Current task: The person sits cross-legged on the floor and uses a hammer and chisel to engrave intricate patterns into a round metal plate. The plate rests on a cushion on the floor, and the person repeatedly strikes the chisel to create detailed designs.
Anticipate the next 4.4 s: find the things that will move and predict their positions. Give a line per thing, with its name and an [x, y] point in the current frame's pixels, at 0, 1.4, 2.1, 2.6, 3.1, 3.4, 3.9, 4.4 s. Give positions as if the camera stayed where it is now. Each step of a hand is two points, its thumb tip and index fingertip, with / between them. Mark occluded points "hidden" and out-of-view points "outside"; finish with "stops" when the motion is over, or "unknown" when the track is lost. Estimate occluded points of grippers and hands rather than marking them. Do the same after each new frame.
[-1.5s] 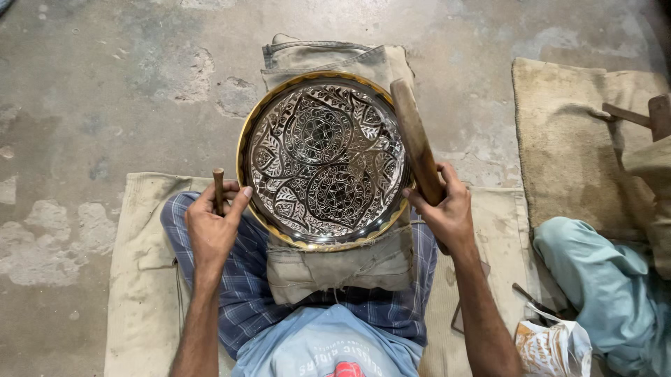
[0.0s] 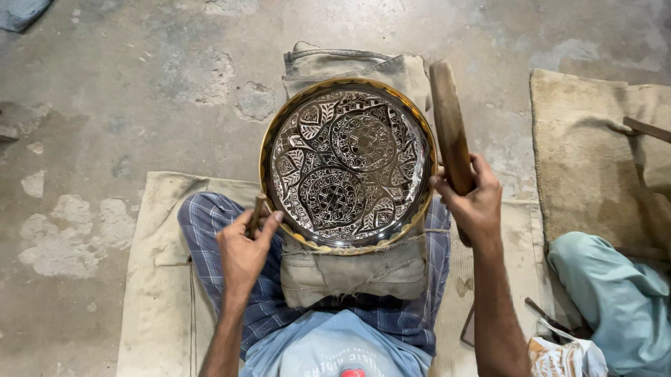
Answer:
small engraving chisel: [256, 215] [254, 209] [310, 190] [309, 191] [309, 193] stops
long wooden mallet stick: [454, 147] [485, 207] [373, 173] [377, 166] [378, 160] [415, 181] [395, 170] [410, 172]
left hand: [278, 214]/[271, 216] [270, 202]/[266, 193] [322, 206]/[306, 178] [319, 209]/[306, 179] [317, 208]/[305, 180] stops
right hand: [434, 179]/[451, 159] [419, 238]/[438, 223] [411, 218]/[404, 168] [416, 201]/[403, 152] [414, 192]/[397, 143] [420, 192]/[385, 162] [419, 186]/[392, 148] [417, 179]/[381, 154]

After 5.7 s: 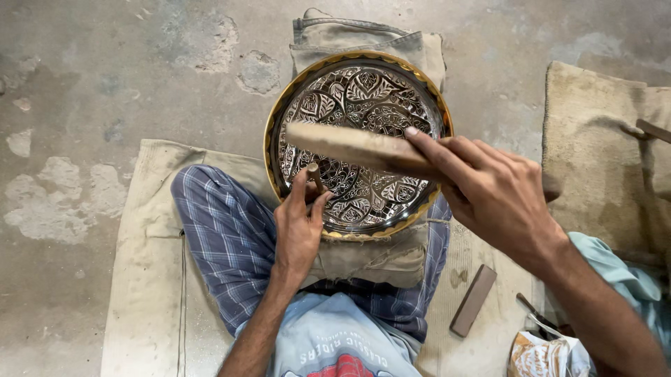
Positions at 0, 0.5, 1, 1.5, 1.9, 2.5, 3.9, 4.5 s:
long wooden mallet stick: [417, 159] [405, 154] [439, 169] [436, 170] [430, 166] [422, 161] [422, 163] [434, 166]
left hand: [326, 195]/[314, 167] [327, 198]/[311, 170] [327, 195]/[315, 177] [327, 195]/[311, 174] [328, 196]/[315, 174] [326, 196]/[310, 173] [328, 196]/[311, 179] [328, 197]/[313, 182]
right hand: [433, 174]/[416, 136] [425, 173]/[411, 129] [448, 178]/[404, 149] [441, 181]/[403, 148] [438, 176]/[399, 147] [433, 166]/[400, 137] [431, 171]/[388, 143] [440, 171]/[387, 145]

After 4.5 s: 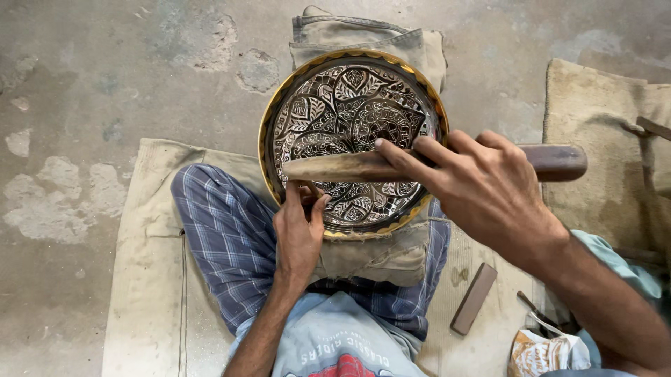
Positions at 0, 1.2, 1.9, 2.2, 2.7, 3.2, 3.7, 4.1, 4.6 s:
small engraving chisel: [312, 190] [309, 186] [311, 189] [309, 185] [315, 187] [316, 187] [314, 188] [306, 176] [307, 172]
long wooden mallet stick: [432, 165] [416, 161] [418, 165] [399, 154] [420, 155] [414, 158] [426, 166] [421, 153] [421, 151]
left hand: [327, 196]/[311, 182] [326, 195]/[308, 181] [327, 196]/[306, 181] [327, 196]/[307, 181] [331, 198]/[315, 182] [329, 200]/[321, 183] [331, 198]/[316, 185] [319, 193]/[301, 164] [316, 191]/[303, 159]
right hand: [439, 170]/[385, 144] [427, 170]/[384, 138] [425, 173]/[383, 142] [421, 159]/[382, 128] [432, 162]/[388, 132] [431, 165]/[393, 131] [432, 172]/[393, 140] [445, 164]/[424, 122] [444, 170]/[434, 129]

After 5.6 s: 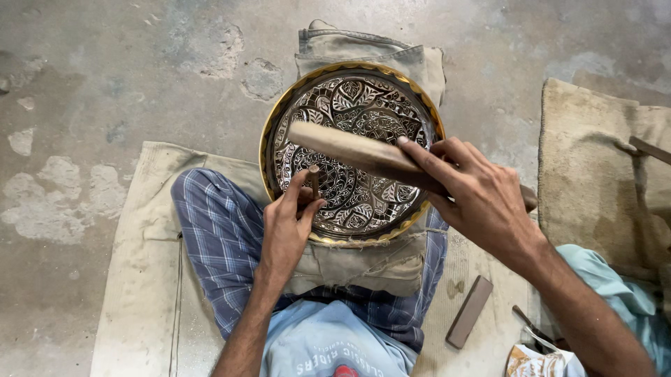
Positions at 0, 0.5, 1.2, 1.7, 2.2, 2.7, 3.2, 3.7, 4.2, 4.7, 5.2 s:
long wooden mallet stick: [407, 164] [412, 166] [405, 157] [413, 165] [403, 160] [402, 156] [421, 173] [420, 171] [404, 162] [395, 157] [419, 167]
left hand: [322, 202]/[313, 168] [322, 202]/[310, 171] [322, 203]/[305, 166] [322, 203]/[306, 171] [322, 203]/[307, 169] [321, 202]/[306, 173] [320, 203]/[306, 175] [321, 203]/[307, 175] [318, 205]/[305, 174] [321, 203]/[304, 177] [316, 203]/[299, 171]
right hand: [425, 191]/[407, 143] [429, 179]/[404, 141] [432, 182]/[410, 133] [428, 173]/[400, 144] [426, 188]/[409, 138] [422, 179]/[403, 135] [433, 180]/[390, 153] [427, 181]/[393, 153] [425, 174]/[398, 136] [414, 174]/[393, 130] [428, 177]/[394, 146]

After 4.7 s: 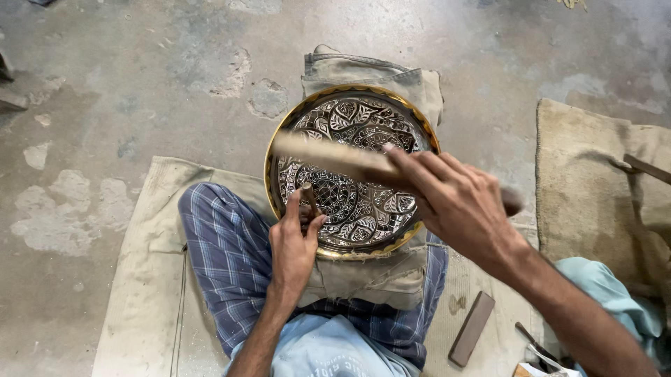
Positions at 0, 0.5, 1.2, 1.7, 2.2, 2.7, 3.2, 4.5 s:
long wooden mallet stick: [396, 172] [420, 182] [407, 174] [423, 184] [409, 177] [408, 178] [409, 173] [411, 174]
right hand: [415, 189]/[394, 146] [429, 192]/[396, 161] [424, 181]/[392, 152] [427, 192]/[393, 162] [420, 186]/[389, 157] [417, 188]/[383, 157] [426, 180]/[392, 151] [422, 184]/[387, 153]

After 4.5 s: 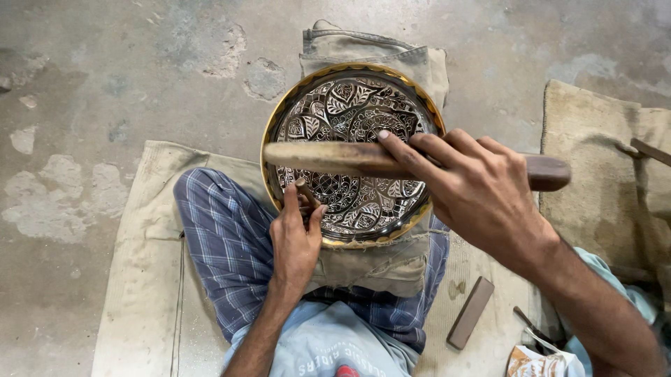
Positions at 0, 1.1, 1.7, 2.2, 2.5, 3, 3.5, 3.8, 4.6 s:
long wooden mallet stick: [415, 162] [399, 160] [421, 166] [416, 165] [413, 161] [426, 169] [428, 171] [422, 167] [394, 152]
right hand: [426, 173]/[390, 140] [418, 172]/[383, 133] [437, 183]/[419, 142] [426, 186]/[403, 140] [431, 179]/[404, 137] [428, 172]/[398, 145] [429, 178]/[393, 145] [426, 174]/[391, 145] [422, 175]/[398, 132]

